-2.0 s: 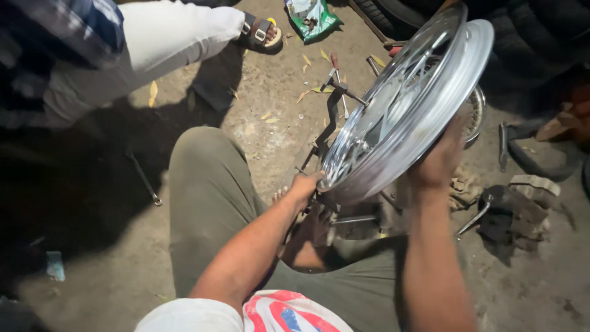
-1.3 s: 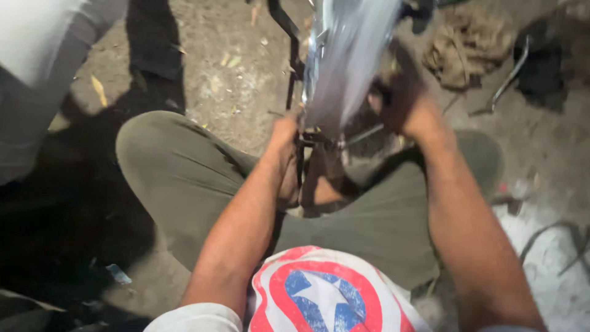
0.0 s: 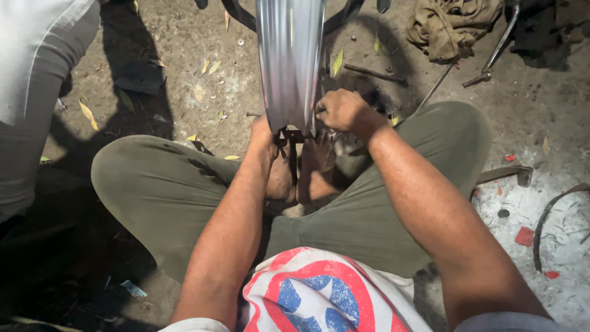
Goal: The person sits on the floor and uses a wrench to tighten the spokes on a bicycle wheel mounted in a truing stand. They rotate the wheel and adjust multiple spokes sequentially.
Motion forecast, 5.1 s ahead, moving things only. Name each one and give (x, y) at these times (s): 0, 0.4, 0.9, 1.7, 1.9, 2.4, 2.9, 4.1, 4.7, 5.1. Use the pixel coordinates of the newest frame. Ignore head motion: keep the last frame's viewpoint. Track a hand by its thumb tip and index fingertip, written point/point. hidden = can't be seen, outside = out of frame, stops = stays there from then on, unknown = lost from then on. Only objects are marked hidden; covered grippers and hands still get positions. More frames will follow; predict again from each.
chrome spoked wheel: (290, 51) (290, 51) outside outside outside outside outside outside outside outside
small spoke wrench: (320, 110) (313, 91) hidden hidden hidden hidden hidden hidden (345, 24) (349, 24)
left hand: (282, 101)/(285, 106) (276, 86)/(279, 91) (242, 66)/(240, 62) (284, 63)/(282, 68) (285, 55)/(284, 65) (286, 52)/(285, 54) (277, 31)/(279, 33) (280, 11)/outside (312, 33)/(306, 7) (313, 17)/outside
right hand: (316, 117)/(316, 110) (310, 100)/(308, 81) (324, 56)/(318, 44) (342, 57)/(338, 45) (348, 52)/(341, 41) (348, 40)/(344, 32) (344, 26)/(338, 14) outside (341, 35)/(346, 29) (342, 31)/(344, 21)

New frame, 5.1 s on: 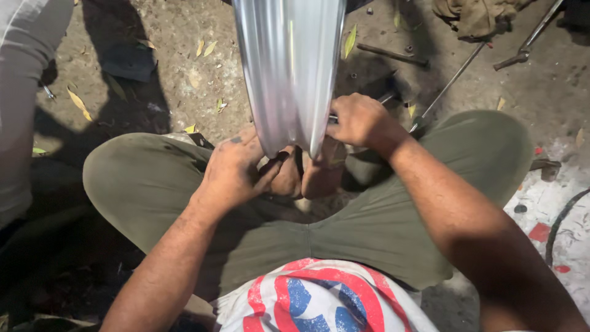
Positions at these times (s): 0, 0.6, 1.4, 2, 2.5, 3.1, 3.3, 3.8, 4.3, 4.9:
chrome spoked wheel: (290, 65) (296, 59) (281, 52) (280, 35) (276, 21) outside outside outside outside outside
small spoke wrench: (333, 118) (335, 114) (327, 107) (330, 104) (341, 70) (333, 81) (359, 53) outside hidden hidden
left hand: (282, 159)/(282, 141) (286, 151)/(283, 137) (277, 146)/(281, 131) (285, 142)/(287, 125) (290, 123)/(291, 108) (279, 115)/(279, 97) (276, 74)/(272, 57) outside (246, 10)/outside (240, 26)/(228, 36)
right hand: (324, 128)/(327, 112) (326, 127)/(331, 114) (319, 115)/(324, 101) (328, 118)/(337, 98) (337, 84)/(350, 64) (340, 89)/(336, 70) (356, 70)/(344, 55) outside outside (339, 45)/(324, 31)

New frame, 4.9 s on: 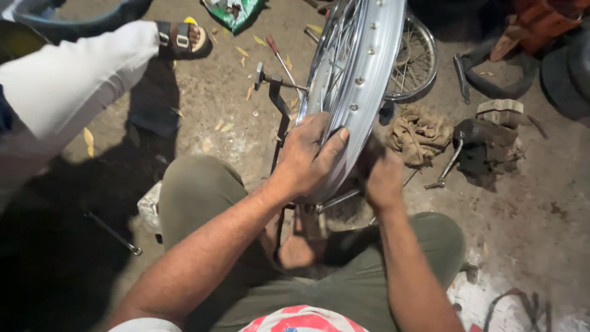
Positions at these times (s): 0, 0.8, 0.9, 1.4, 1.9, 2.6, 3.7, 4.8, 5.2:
chrome spoked wheel: (352, 92) (343, 95) (342, 98) (340, 99) (330, 90) (318, 85) (308, 81) (296, 84) (293, 78)
small spoke wrench: hidden (371, 137) (369, 131) (364, 140) hidden hidden hidden (361, 137) (361, 150)
left hand: (345, 133)/(328, 136) (333, 124)/(322, 105) (332, 132)/(319, 112) (328, 138)/(328, 116) (328, 148)/(331, 125) (330, 152)/(332, 131) (321, 157)/(325, 122) (306, 152)/(298, 126) (304, 149)/(297, 131)
right hand: (370, 156)/(361, 146) (365, 143)/(357, 132) (367, 133)/(361, 125) (364, 144)/(364, 144) (348, 170)/(348, 160) (358, 115)/(363, 107) (413, 102)/(399, 95) (353, 140)/(368, 135) (358, 151)/(356, 132)

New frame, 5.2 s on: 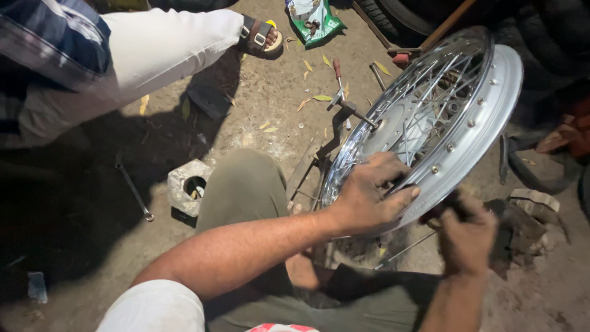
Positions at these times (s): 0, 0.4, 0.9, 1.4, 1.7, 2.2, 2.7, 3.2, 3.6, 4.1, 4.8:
chrome spoked wheel: (426, 129) (422, 131) (422, 139) (420, 134) (421, 134) (423, 146) (420, 142) (417, 140) (410, 139) stops
small spoke wrench: (444, 207) (456, 199) (474, 187) (471, 189) (469, 191) (455, 205) (441, 218) (438, 214) (446, 210) (458, 205) hidden
left hand: (413, 193)/(408, 174) (409, 193)/(403, 176) (409, 200)/(405, 183) (406, 198)/(398, 180) (412, 195)/(403, 185) (415, 197)/(410, 176) (402, 207)/(402, 184) (399, 210)/(403, 188) (395, 206)/(395, 187) (399, 202)/(399, 182) (406, 203)/(400, 186)
right hand: (441, 207)/(445, 189) (414, 210)/(401, 192) (460, 202)/(459, 174) (387, 198)/(391, 190) (455, 206)/(461, 185) (425, 203)/(426, 194) (428, 213)/(439, 202) (437, 212)/(441, 202) (420, 216)/(421, 204) (444, 202)/(451, 189) (443, 184)/(445, 169)

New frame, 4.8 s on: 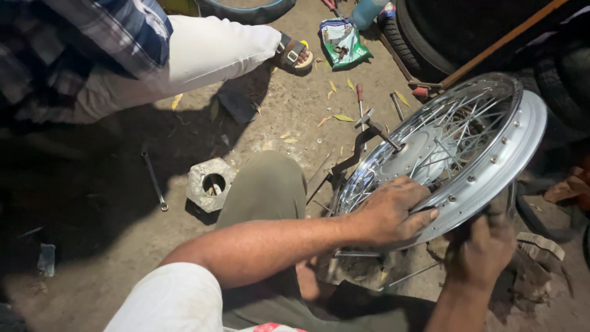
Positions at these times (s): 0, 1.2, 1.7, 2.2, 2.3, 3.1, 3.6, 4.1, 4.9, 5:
small spoke wrench: hidden hidden hidden (450, 233) (449, 230) (456, 221) (460, 216) (468, 217) (483, 219) (482, 220)
left hand: (434, 217)/(428, 203) (437, 207)/(430, 197) (431, 214)/(424, 196) (431, 213)/(426, 201) (430, 211)/(430, 196) (434, 202)/(438, 183) (431, 203)/(442, 186) (433, 207)/(446, 187) (436, 212)/(438, 187) (437, 217)/(438, 189)
right hand: (469, 205)/(471, 192) (430, 231)/(434, 210) (442, 227)/(433, 226) (439, 230)/(437, 234) (438, 228)/(436, 221) (480, 170)/(490, 159) (461, 216)/(469, 213) (445, 244)/(440, 226) (504, 208)/(502, 202) (495, 209)/(499, 201)

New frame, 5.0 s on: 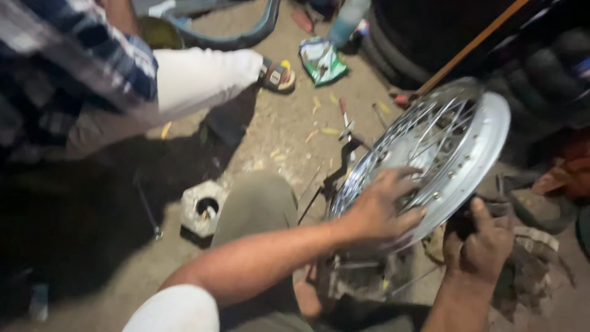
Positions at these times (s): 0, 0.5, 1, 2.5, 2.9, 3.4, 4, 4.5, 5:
chrome spoked wheel: (422, 166) (419, 163) (420, 160) (418, 169) (416, 185) (415, 181) (416, 177) (417, 181) (413, 182)
small spoke wrench: (468, 211) (461, 224) (454, 226) (448, 236) (457, 241) (471, 228) (464, 243) (472, 243) (480, 243)
left hand: (426, 211)/(423, 185) (415, 213)/(415, 187) (412, 217)/(410, 200) (404, 230)/(399, 213) (401, 243)/(395, 216) (402, 243)/(405, 214) (409, 234)/(410, 208) (407, 236)/(407, 224) (400, 249)/(408, 216)
right hand: (478, 200)/(482, 191) (449, 221)/(465, 215) (441, 223)/(441, 221) (434, 228)/(451, 221) (442, 241)/(451, 231) (456, 225)/(468, 227) (446, 238)/(457, 237) (414, 255)/(415, 241) (464, 239)/(467, 233)

